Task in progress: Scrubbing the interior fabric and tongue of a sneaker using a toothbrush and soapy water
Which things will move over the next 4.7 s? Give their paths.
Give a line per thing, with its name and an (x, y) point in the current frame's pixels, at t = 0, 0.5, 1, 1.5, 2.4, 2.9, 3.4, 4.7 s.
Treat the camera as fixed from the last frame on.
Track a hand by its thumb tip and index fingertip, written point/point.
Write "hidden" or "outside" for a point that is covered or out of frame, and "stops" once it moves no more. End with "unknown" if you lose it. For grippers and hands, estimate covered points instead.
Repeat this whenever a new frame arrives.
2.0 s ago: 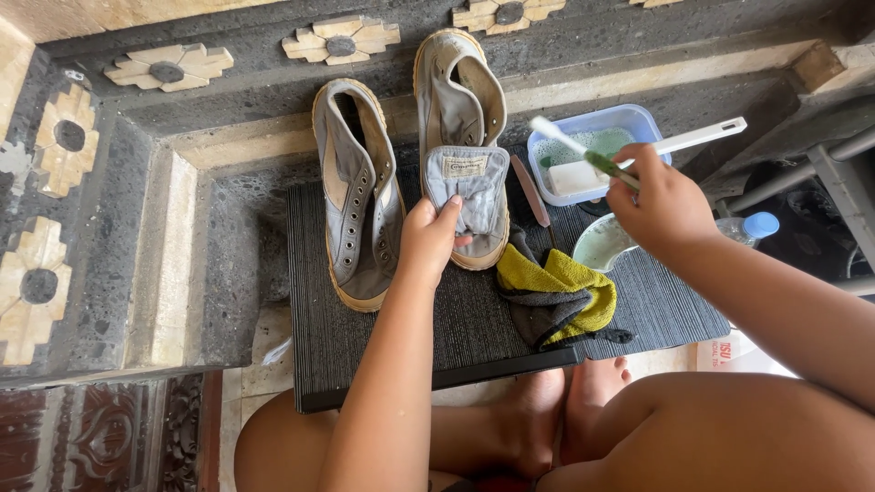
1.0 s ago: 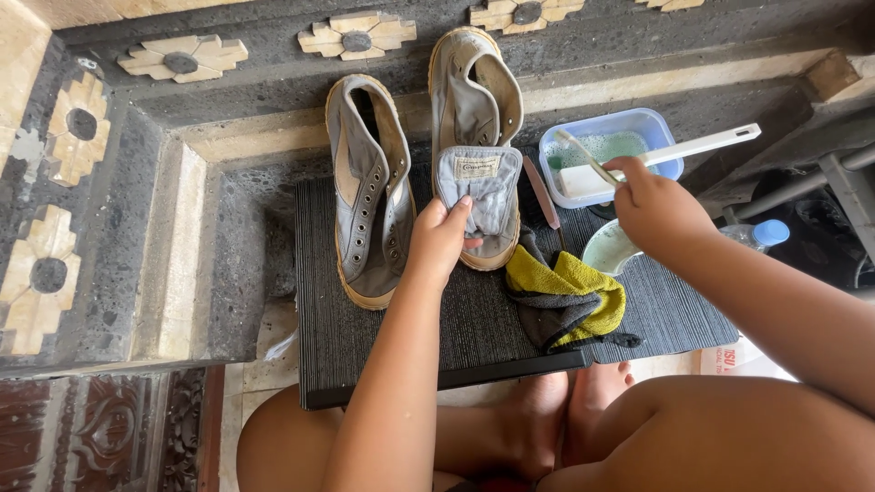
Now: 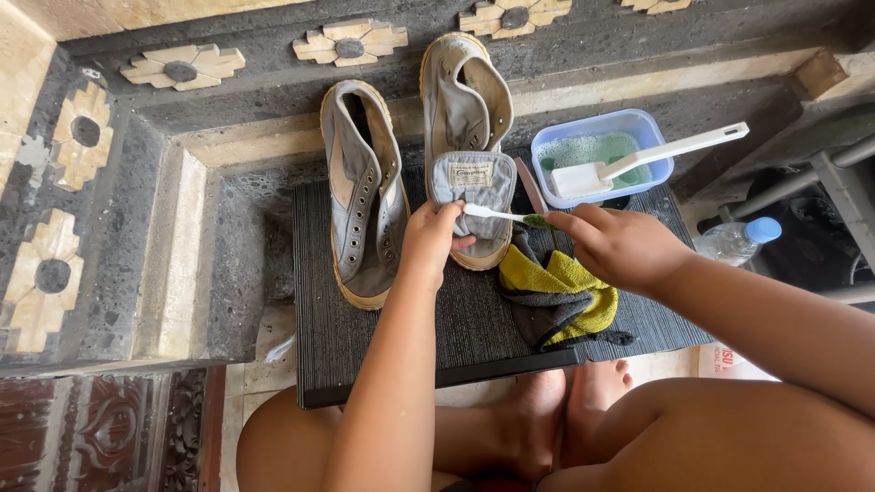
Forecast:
white and green toothbrush: (528, 219) (529, 227) (531, 233) (543, 197) (525, 216) (527, 214) (528, 220) (536, 232)
right hand: (584, 231)/(554, 211) (582, 236)/(550, 222) (579, 240)/(551, 230) (592, 217)/(569, 197) (577, 225)/(555, 214) (577, 226)/(553, 215) (584, 224)/(556, 216) (587, 235)/(565, 229)

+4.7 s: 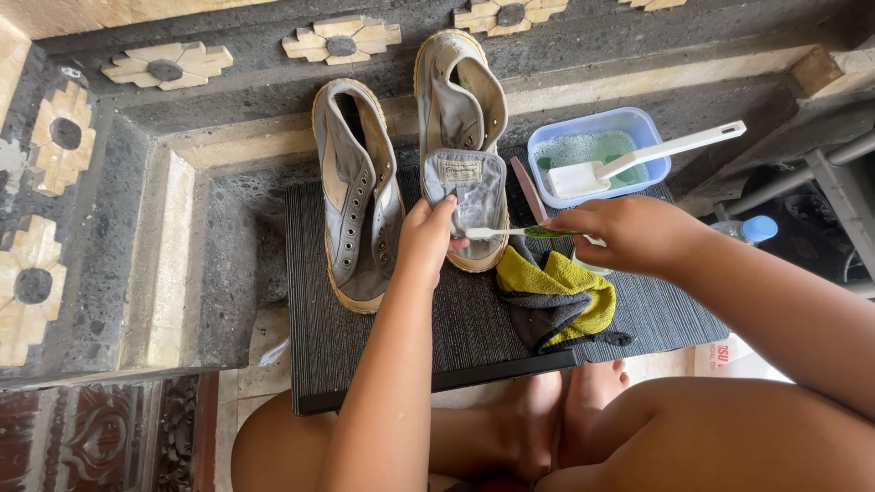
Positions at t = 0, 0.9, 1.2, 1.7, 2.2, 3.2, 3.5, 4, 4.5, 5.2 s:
white and green toothbrush: (530, 231) (588, 159) (575, 171) (590, 162) (589, 166) (604, 154) (616, 156) (609, 181) (599, 178) (584, 187)
left hand: (451, 200)/(447, 199) (440, 219)/(441, 195) (438, 228)/(441, 210) (440, 225)/(443, 224) (451, 224)/(453, 207) (449, 215)/(448, 204) (448, 213)/(441, 202) (440, 212)/(441, 203) (439, 208)/(447, 214) (455, 194)/(460, 224)
right hand: (582, 234)/(560, 227) (623, 194)/(623, 168) (608, 201)/(602, 178) (627, 186)/(623, 165) (623, 182)/(615, 167) (641, 194)/(631, 159) (651, 188)/(645, 152) (637, 214)/(633, 182) (629, 218)/(622, 179) (620, 223)/(601, 175)

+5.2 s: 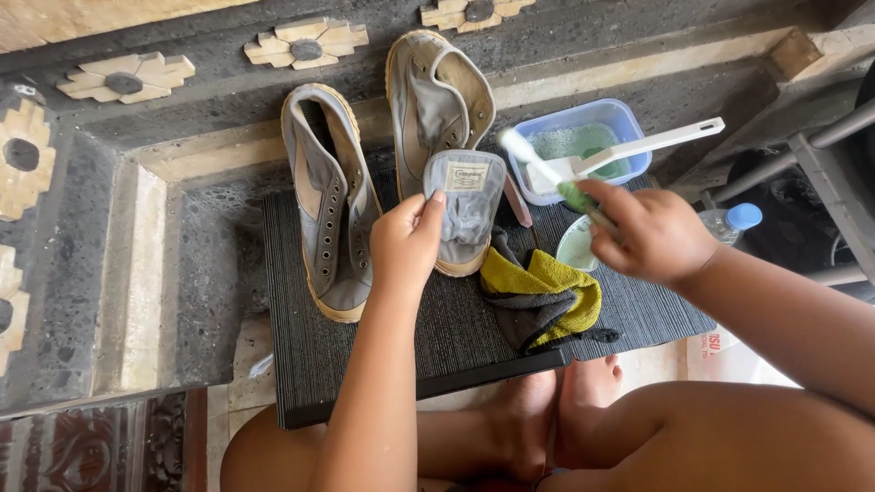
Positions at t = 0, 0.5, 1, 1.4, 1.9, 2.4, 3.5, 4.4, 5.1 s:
white and green toothbrush: (565, 187) (513, 231) (508, 229) (506, 240) (503, 234) (507, 242) (505, 248) (524, 207) (509, 244)
left hand: (437, 198)/(443, 228) (438, 199)/(449, 218) (438, 201)/(448, 213) (437, 207)/(438, 208) (438, 207)/(438, 207) (426, 201)/(429, 198) (422, 202)/(426, 200) (427, 222)/(426, 214) (423, 221)/(433, 226)
right hand: (602, 222)/(581, 175) (569, 236)/(539, 214) (552, 231)/(528, 210) (551, 234)/(532, 223) (547, 230)/(528, 219) (552, 234)/(530, 221) (548, 241)/(526, 229) (558, 219)/(549, 194) (550, 243)/(542, 233)

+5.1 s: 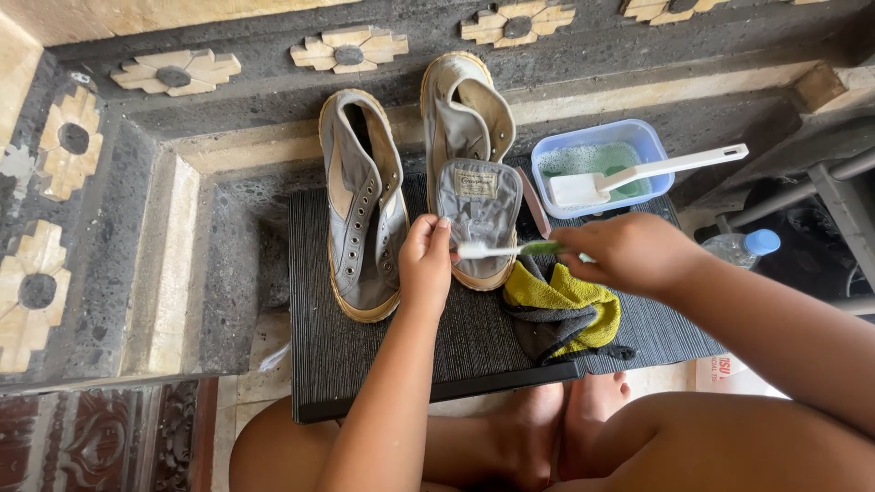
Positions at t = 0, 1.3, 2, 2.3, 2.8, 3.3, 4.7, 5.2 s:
white and green toothbrush: (526, 249) (587, 174) (589, 182) (600, 160) (521, 204) (522, 206) (533, 194) (532, 177)
left hand: (443, 221)/(452, 227) (494, 259)/(438, 217) (495, 258)/(438, 214) (496, 258)/(437, 212) (496, 255)/(434, 214) (497, 254)/(438, 214) (496, 252)/(443, 214) (500, 252)/(446, 211)
right hand: (567, 250)/(559, 240) (617, 196)/(620, 177) (625, 192)/(628, 187) (619, 192)/(626, 181) (589, 219)/(598, 209) (564, 223)/(564, 218) (583, 203)/(577, 193) (576, 191)/(576, 177)

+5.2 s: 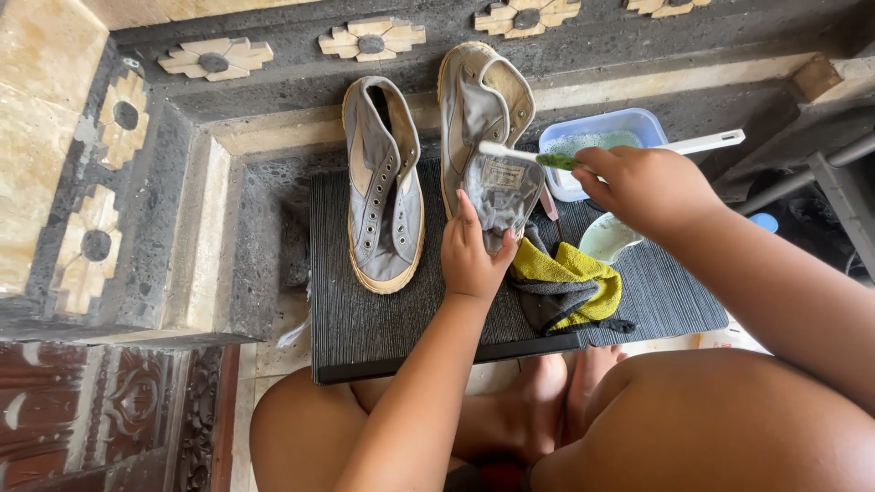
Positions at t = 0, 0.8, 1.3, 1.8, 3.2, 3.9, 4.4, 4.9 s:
white and green toothbrush: (543, 159) (550, 178) (550, 162) (532, 176) (546, 177) (555, 173) (553, 206) (566, 192)
right hand: (584, 171)/(585, 159) (595, 189)/(599, 181) (596, 174)/(598, 162) (565, 189)/(577, 189) (582, 192)/(591, 189) (584, 200)/(587, 196) (592, 211)/(587, 209) (601, 208)/(600, 218)

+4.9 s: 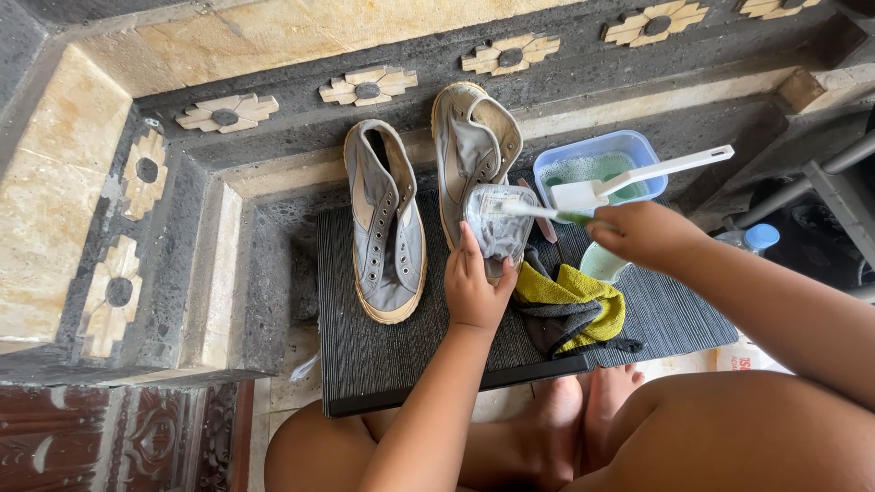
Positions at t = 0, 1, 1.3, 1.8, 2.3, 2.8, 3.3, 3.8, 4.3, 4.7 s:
white and green toothbrush: (562, 216) (582, 186) (601, 148) (554, 207) (560, 208) (573, 196) (575, 203) stops
right hand: (597, 229)/(597, 238) (604, 195)/(609, 192) (624, 167)/(614, 189) (589, 214)/(594, 204) (593, 215)/(599, 202) (608, 208)/(609, 194) (613, 219)/(614, 208) (618, 218)/(627, 220) stops

